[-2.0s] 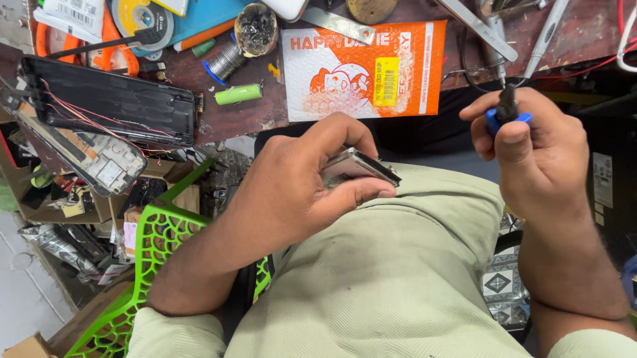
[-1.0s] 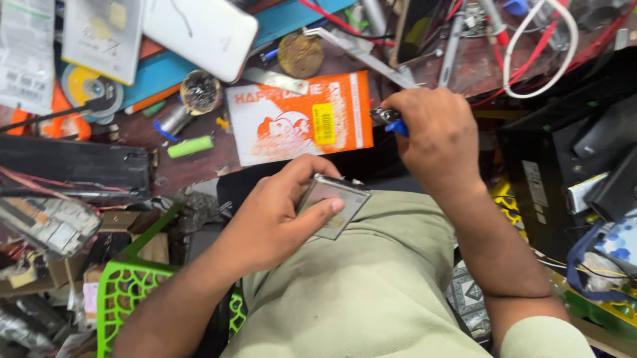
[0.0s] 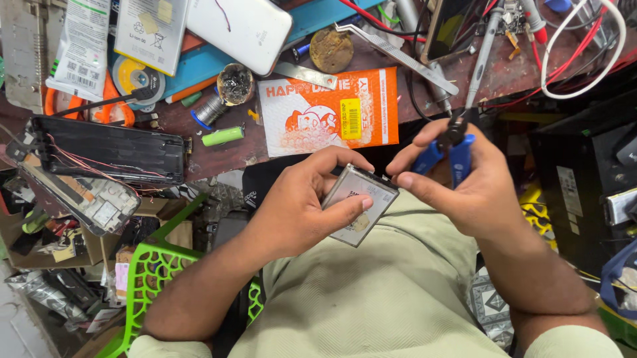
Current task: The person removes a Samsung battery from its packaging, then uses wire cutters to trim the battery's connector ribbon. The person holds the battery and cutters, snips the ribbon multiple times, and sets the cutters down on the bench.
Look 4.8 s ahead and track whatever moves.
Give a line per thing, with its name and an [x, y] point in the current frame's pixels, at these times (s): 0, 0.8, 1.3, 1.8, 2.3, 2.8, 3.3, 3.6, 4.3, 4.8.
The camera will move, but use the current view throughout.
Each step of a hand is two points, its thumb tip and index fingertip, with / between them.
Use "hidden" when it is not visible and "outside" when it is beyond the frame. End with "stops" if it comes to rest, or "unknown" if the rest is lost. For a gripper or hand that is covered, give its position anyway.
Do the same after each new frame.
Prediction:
silver phone battery: [358, 205] [362, 213] [363, 216] [362, 213] [359, 224] [353, 198] [347, 180] [341, 178] [366, 202] [366, 197]
blue-handled wire cutters: [451, 147] [437, 164] [430, 167] [412, 170] [433, 170] [455, 147] [511, 128] [512, 126] [448, 162] [448, 166]
left hand: [365, 203]/[368, 170] [371, 216]/[373, 182] [369, 225]/[361, 196] [371, 227]/[364, 194] [364, 228]/[362, 200] [363, 207]/[359, 176] [337, 211]/[353, 133] [323, 189]/[372, 171] [356, 207]/[385, 173] [361, 201]/[388, 173]
right hand: [407, 180]/[424, 141] [394, 200]/[410, 159] [394, 198]/[404, 162] [392, 194]/[396, 163] [408, 207]/[411, 169] [423, 175]/[431, 144] [471, 154]/[489, 111] [467, 150]/[482, 107] [404, 184]/[418, 151] [399, 178]/[417, 152]

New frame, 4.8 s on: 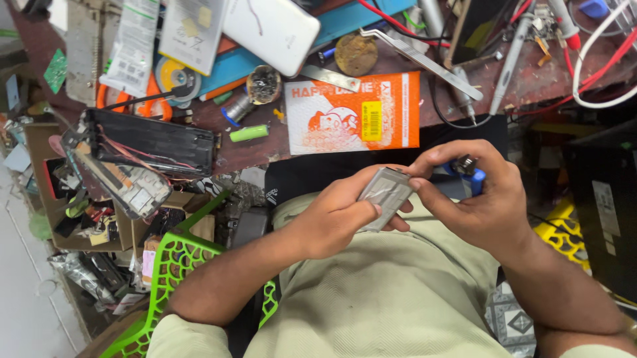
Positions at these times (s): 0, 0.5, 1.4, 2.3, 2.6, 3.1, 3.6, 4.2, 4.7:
silver phone battery: [383, 199] [385, 190] [407, 260] [396, 248] [396, 259] [394, 249] [396, 241] [386, 232] [397, 232]
blue-handled wire cutters: [468, 171] [481, 185] [483, 298] [447, 279] [471, 294] [454, 285] [455, 294] [447, 280] [468, 296]
left hand: [378, 202]/[407, 176] [376, 202]/[411, 168] [405, 243]/[425, 220] [393, 235]/[410, 202] [392, 240]/[407, 211] [392, 231]/[405, 201] [387, 226]/[404, 196] [383, 216]/[395, 187] [387, 224]/[406, 189]
right hand: [417, 181]/[436, 155] [418, 174]/[446, 154] [444, 248]/[466, 308] [420, 259]/[417, 281] [428, 253]/[441, 296] [425, 251]/[422, 283] [419, 243]/[425, 301] [406, 265]/[412, 259] [421, 254]/[440, 293]

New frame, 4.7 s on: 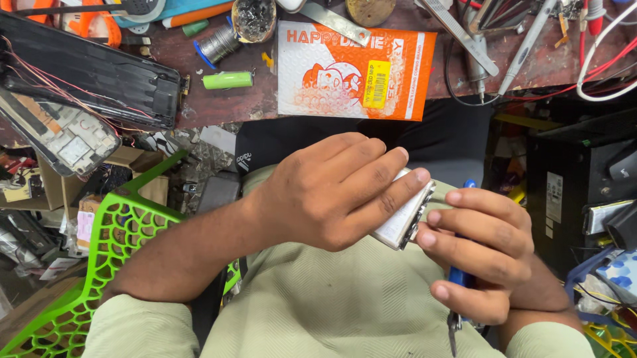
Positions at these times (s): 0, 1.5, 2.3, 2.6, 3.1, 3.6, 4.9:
silver phone battery: [400, 211] [396, 199] [354, 103] [353, 98] [353, 88] [352, 88] [350, 64]
blue-handled wire cutters: [459, 278] [438, 262] [411, 103] [410, 59] [418, 51] [468, 67] [468, 67]
flat metal blade: [334, 24] [334, 24] [334, 24] [334, 24] [334, 24] [331, 17] outside
left hand: [391, 201]/[423, 165] [385, 187]/[412, 161] [333, 144]/[358, 60] [331, 131]/[350, 65] [338, 110]/[356, 80] [337, 109]/[352, 76] [370, 126]/[358, 50]
right hand: [415, 234]/[442, 277] [412, 241]/[425, 260] [402, 115]/[417, 85] [387, 72]/[403, 45] [397, 53]/[400, 28] [358, 42]/[363, 32] outside

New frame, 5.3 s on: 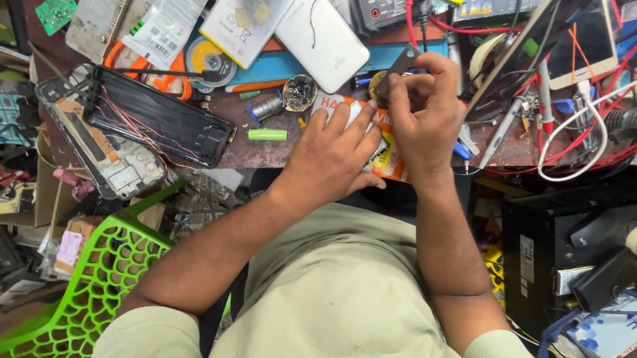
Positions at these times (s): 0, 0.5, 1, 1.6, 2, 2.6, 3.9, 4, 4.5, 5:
flat metal blade: [396, 72] [397, 68] [436, 108] [381, 202] [378, 199] [374, 196] [372, 203] stops
left hand: [378, 188]/[372, 127] [379, 189]/[372, 127] [351, 156]/[364, 132] [347, 169]/[357, 144] stops
right hand: [394, 77]/[418, 64] [396, 75]/[417, 61] [439, 116]/[486, 78] [379, 211]/[383, 208] [376, 206]/[380, 204] [372, 206]/[374, 204] [371, 210]/[375, 210] [369, 211]/[373, 211] stops

